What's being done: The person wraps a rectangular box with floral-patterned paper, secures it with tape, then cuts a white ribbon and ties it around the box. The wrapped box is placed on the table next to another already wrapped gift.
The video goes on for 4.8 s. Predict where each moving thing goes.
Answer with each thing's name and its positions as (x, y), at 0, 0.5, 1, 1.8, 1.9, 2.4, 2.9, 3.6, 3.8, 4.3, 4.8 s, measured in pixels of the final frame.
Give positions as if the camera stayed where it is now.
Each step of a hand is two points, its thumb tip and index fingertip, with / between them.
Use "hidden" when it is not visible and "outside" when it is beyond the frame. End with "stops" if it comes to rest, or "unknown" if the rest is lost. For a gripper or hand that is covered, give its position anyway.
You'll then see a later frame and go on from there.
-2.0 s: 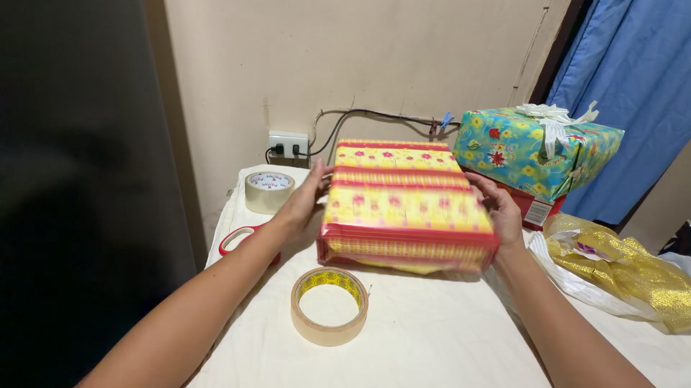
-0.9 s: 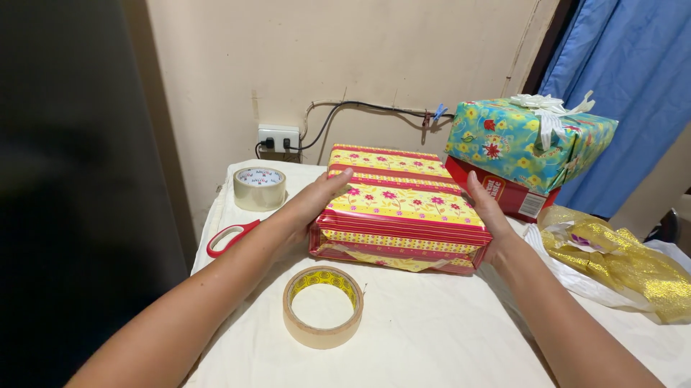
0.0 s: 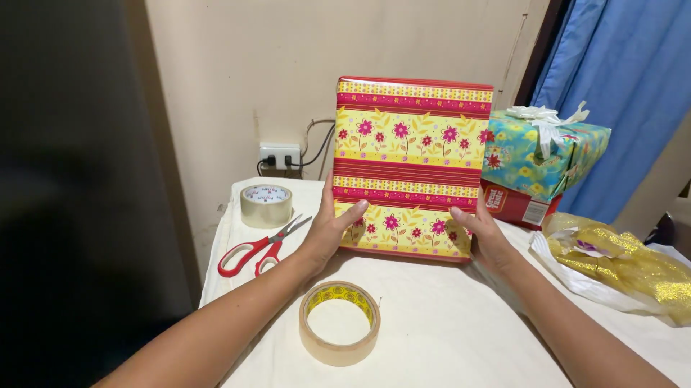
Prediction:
red and yellow floral wrapped box: (410, 170) (413, 177) (411, 152) outside outside outside outside outside outside outside outside
left hand: (364, 202)/(338, 168) (342, 194)/(339, 176) (338, 168)/(332, 162) outside/(354, 3) outside outside outside outside outside outside outside
right hand: (453, 210)/(465, 180) (471, 197)/(469, 180) (473, 173)/(461, 163) (606, 4)/(563, 36) outside/(577, 19) outside outside outside outside outside outside

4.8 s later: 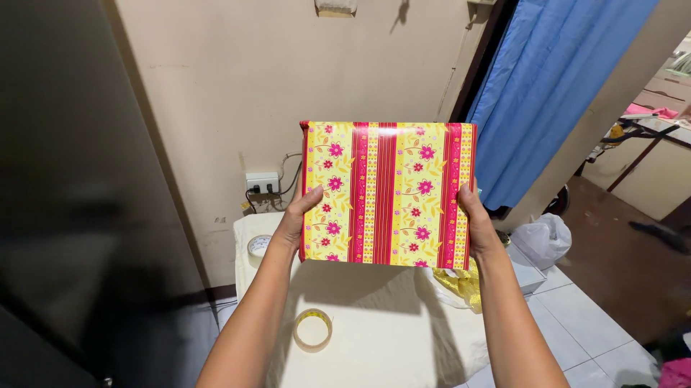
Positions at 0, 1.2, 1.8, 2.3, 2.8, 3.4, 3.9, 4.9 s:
red and yellow floral wrapped box: (388, 194) (402, 202) (401, 169) (382, 170) (386, 180) (384, 176) (384, 180) (377, 181)
left hand: (319, 190)/(321, 165) (325, 132)/(322, 110) (343, 202)/(324, 215) (342, 195)/(360, 188) (344, 200)/(360, 197) (339, 197)/(356, 193) (340, 199)/(354, 195) (333, 195)/(348, 193)
right hand: (466, 186)/(449, 173) (461, 220)/(475, 180) (435, 201)/(480, 193) (426, 199)/(444, 183) (433, 192)/(432, 192) (445, 196)/(431, 192) (432, 191)/(435, 186) (452, 173)/(452, 164)

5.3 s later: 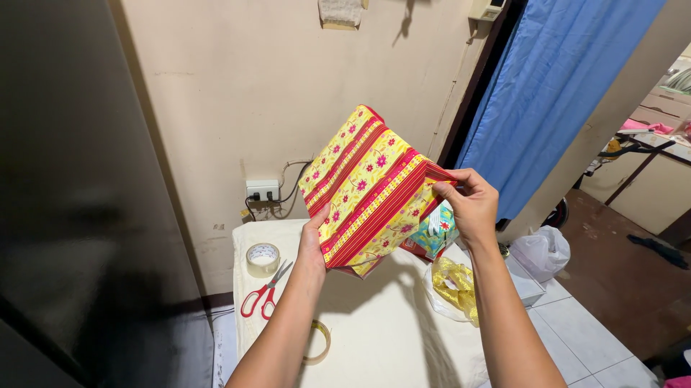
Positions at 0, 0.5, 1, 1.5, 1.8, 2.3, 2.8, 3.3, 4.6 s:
red and yellow floral wrapped box: (373, 192) (372, 186) (367, 180) (366, 168) (368, 173) (372, 181) (376, 187) (360, 186) (356, 216)
left hand: (326, 203)/(342, 203) (324, 199)/(338, 198) (325, 196)/(337, 192) (326, 190)/(344, 182) (327, 193)/(346, 186) (328, 200)/(346, 198) (333, 207)/(349, 205) (320, 212)/(334, 206) (301, 214)/(316, 203)
right hand: (437, 183)/(441, 176) (441, 188)/(463, 169) (422, 196)/(427, 188) (381, 222)/(400, 201) (386, 219)/(400, 206) (417, 204)/(407, 216) (416, 196)/(413, 198) (447, 197)/(465, 182) (407, 171)/(422, 142)

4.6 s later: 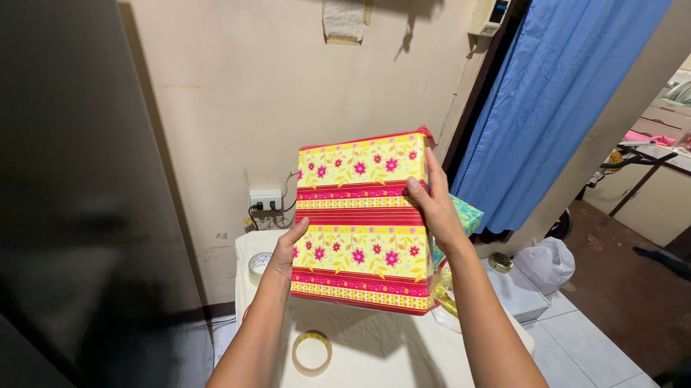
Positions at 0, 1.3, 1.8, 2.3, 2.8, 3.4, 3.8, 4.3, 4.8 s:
red and yellow floral wrapped box: (362, 222) (384, 217) (382, 225) (356, 267) (347, 274) stops
left hand: (307, 219)/(322, 209) (338, 164)/(341, 148) (345, 184)/(338, 169) (321, 262)/(324, 254) (337, 282)/(330, 278) (275, 322)/(264, 316) (306, 321)/(303, 305) (372, 339)/(374, 325) (420, 320)/(420, 309)
right hand: (411, 178)/(427, 149) (434, 217)/(418, 210) (430, 222)/(417, 215) (417, 267)/(400, 269) (421, 311)/(419, 308) (400, 326)/(395, 319) (407, 337)/(401, 331) (425, 346)/(419, 342) (436, 329)/(440, 323)

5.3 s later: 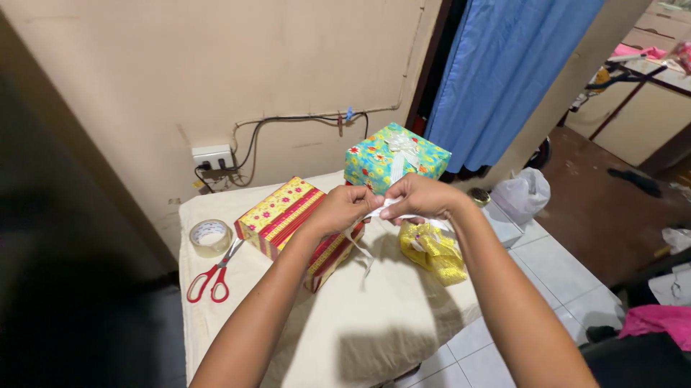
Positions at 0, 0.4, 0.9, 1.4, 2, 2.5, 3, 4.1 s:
white ribbon strip: (382, 209) (359, 190) (311, 176) (303, 195) (300, 204) (291, 231) (289, 221) (293, 223)
left hand: (381, 201)/(371, 213) (346, 199)/(339, 205) (306, 188)/(303, 194) (305, 199)/(303, 204) (268, 237)/(266, 238) (247, 268)/(243, 275) (239, 263)/(239, 272) (267, 246)/(260, 251)
right hand: (386, 217)/(393, 218) (394, 176)/(397, 180) (399, 135)/(400, 143) (319, 159)/(314, 158) (345, 136)/(336, 139) (332, 193)/(336, 204) (318, 199)/(322, 200) (317, 201)/(322, 202)

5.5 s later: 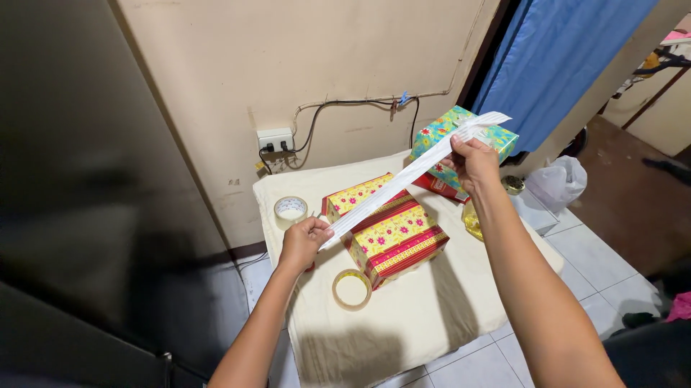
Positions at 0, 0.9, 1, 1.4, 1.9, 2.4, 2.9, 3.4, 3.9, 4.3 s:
white ribbon strip: (402, 180) (408, 184) (410, 187) (378, 200) (396, 213) (394, 213) (391, 211) (401, 220) (404, 216) (403, 211)
red-handled scissors: (302, 242) (302, 242) (302, 242) (302, 242) (302, 242) (303, 246) (308, 262) (352, 276) (392, 302) (407, 297)
left hand: (332, 233)/(329, 232) (316, 244)/(312, 249) (316, 243)/(316, 248) (332, 258)/(335, 259) (348, 250)/(351, 250) (298, 264)/(290, 261) (307, 270)/(306, 278) (359, 298)/(356, 293) (394, 308)/(384, 340) (406, 310)/(385, 343)
right hand: (455, 137)/(450, 141) (476, 137)/(476, 140) (479, 141)/(477, 144) (435, 182)/(443, 173) (384, 239)/(382, 229) (396, 240)/(394, 232) (399, 231)/(398, 222) (403, 223)/(402, 197) (405, 214)/(407, 185) (407, 220)/(408, 182)

